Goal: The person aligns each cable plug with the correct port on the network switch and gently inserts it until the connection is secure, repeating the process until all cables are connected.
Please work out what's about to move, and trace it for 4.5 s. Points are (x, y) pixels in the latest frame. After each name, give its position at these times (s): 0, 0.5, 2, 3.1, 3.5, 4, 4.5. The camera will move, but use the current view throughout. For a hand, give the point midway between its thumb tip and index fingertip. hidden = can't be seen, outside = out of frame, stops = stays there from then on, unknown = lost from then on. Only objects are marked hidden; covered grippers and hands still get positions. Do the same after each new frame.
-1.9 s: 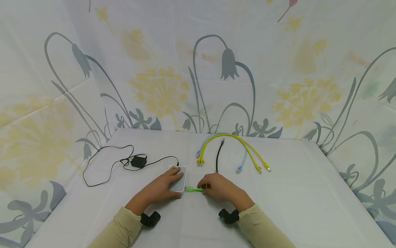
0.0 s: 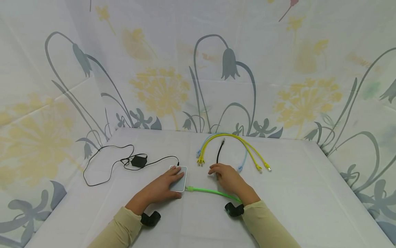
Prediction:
short black network cable: (218, 158) (218, 158) (217, 159) (222, 163) (224, 163) (229, 162) (233, 163)
right hand: (214, 173) (215, 173) (212, 177) (208, 179) (206, 180) (208, 178) (208, 177)

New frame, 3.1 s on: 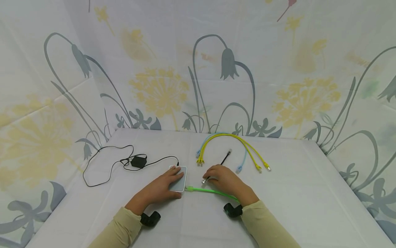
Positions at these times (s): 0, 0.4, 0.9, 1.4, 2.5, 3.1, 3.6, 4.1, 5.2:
short black network cable: (222, 163) (223, 163) (228, 161) (232, 163) (238, 179) (237, 181) (237, 181) (236, 182) (233, 183)
right hand: (208, 179) (206, 180) (207, 178) (208, 177) (205, 180) (202, 181) (202, 180) (201, 181) (199, 183)

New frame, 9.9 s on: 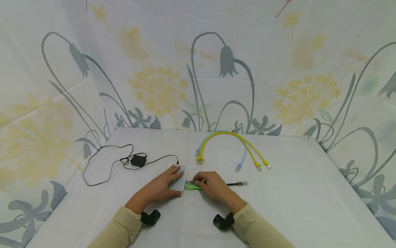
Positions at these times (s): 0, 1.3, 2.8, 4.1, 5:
short black network cable: (228, 184) (233, 184) (229, 183) (235, 184) (215, 184)
right hand: (196, 182) (195, 182) (194, 181) (195, 183) (208, 179)

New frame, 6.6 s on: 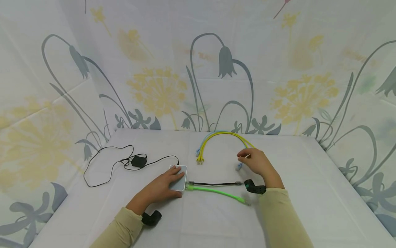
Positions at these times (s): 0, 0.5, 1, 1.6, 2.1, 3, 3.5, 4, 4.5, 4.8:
yellow network cable: (233, 134) (233, 134) (233, 134) (233, 134) (234, 134) (235, 134) (236, 135) (242, 137) (247, 141) (255, 146)
right hand: (239, 157) (250, 153) (257, 154) (258, 158) (262, 160) (253, 164) (246, 167) (240, 167) (234, 167) (229, 166)

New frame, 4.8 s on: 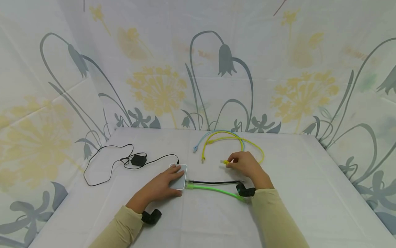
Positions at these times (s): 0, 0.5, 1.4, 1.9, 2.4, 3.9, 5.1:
yellow network cable: (255, 145) (258, 145) (256, 147) (255, 148) (254, 149) (251, 151) (250, 153)
right hand: (229, 165) (221, 166) (213, 170) (210, 172) (207, 173) (198, 176) (196, 177)

